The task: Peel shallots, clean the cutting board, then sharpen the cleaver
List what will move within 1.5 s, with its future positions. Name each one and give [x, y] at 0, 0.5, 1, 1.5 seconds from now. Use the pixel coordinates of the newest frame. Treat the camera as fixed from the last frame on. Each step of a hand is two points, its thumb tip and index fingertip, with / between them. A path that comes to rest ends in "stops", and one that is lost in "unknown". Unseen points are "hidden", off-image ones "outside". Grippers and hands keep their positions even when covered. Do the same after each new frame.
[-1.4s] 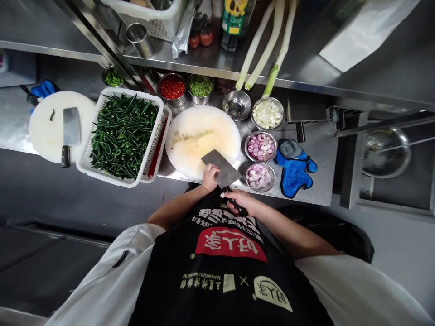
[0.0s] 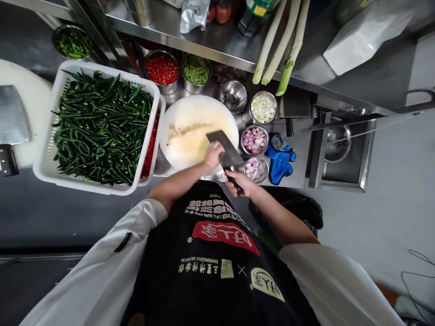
cleaver with black handle: [225, 151] [223, 139] [220, 144] [223, 148]
left hand: [220, 153]/[222, 157] [220, 147]/[223, 148] [216, 148]/[220, 147] unknown
right hand: [223, 173]/[223, 181] [227, 165]/[229, 171] [221, 168]/[225, 170] [235, 176]/[236, 167]

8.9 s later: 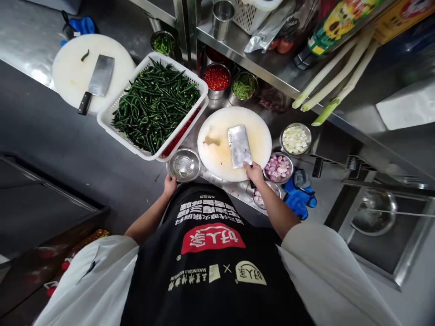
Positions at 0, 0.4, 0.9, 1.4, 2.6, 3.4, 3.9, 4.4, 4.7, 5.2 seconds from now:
cleaver with black handle: [240, 147] [235, 145] [215, 149] [232, 138] [239, 153] [208, 151] [220, 154] [213, 157] [253, 157] [239, 145]
small shallow steel bowl: [184, 166] [183, 161] [182, 156] stops
right hand: [244, 161]/[246, 165] [240, 160]/[242, 164] [222, 163]/[225, 167] [235, 152]/[237, 157] [236, 167]/[237, 173] [216, 165]/[219, 169] [225, 171]/[227, 176] [221, 175]/[222, 180] [242, 170]/[241, 175] [235, 162]/[235, 166]

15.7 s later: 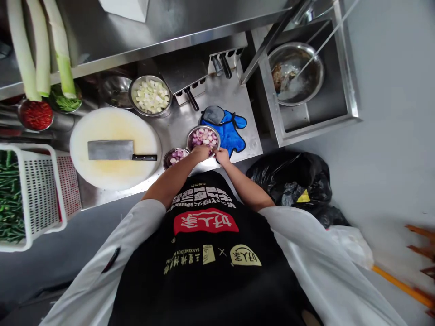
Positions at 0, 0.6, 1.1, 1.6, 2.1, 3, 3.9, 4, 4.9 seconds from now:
left hand: [211, 154]/[210, 152] [206, 147]/[207, 144] [205, 152]/[203, 150] [202, 156]/[199, 153] [195, 152]/[190, 152] [172, 172]/[170, 173] [179, 163]/[178, 163] [174, 164]/[174, 170] [185, 161]/[183, 162]
right hand: [213, 149]/[214, 153] [213, 145]/[218, 149] [205, 148]/[209, 146] [199, 152]/[203, 150] [202, 153]/[204, 148] [202, 135]/[202, 134] [199, 148]/[198, 142] [197, 146]/[194, 138] [192, 156]/[195, 149]

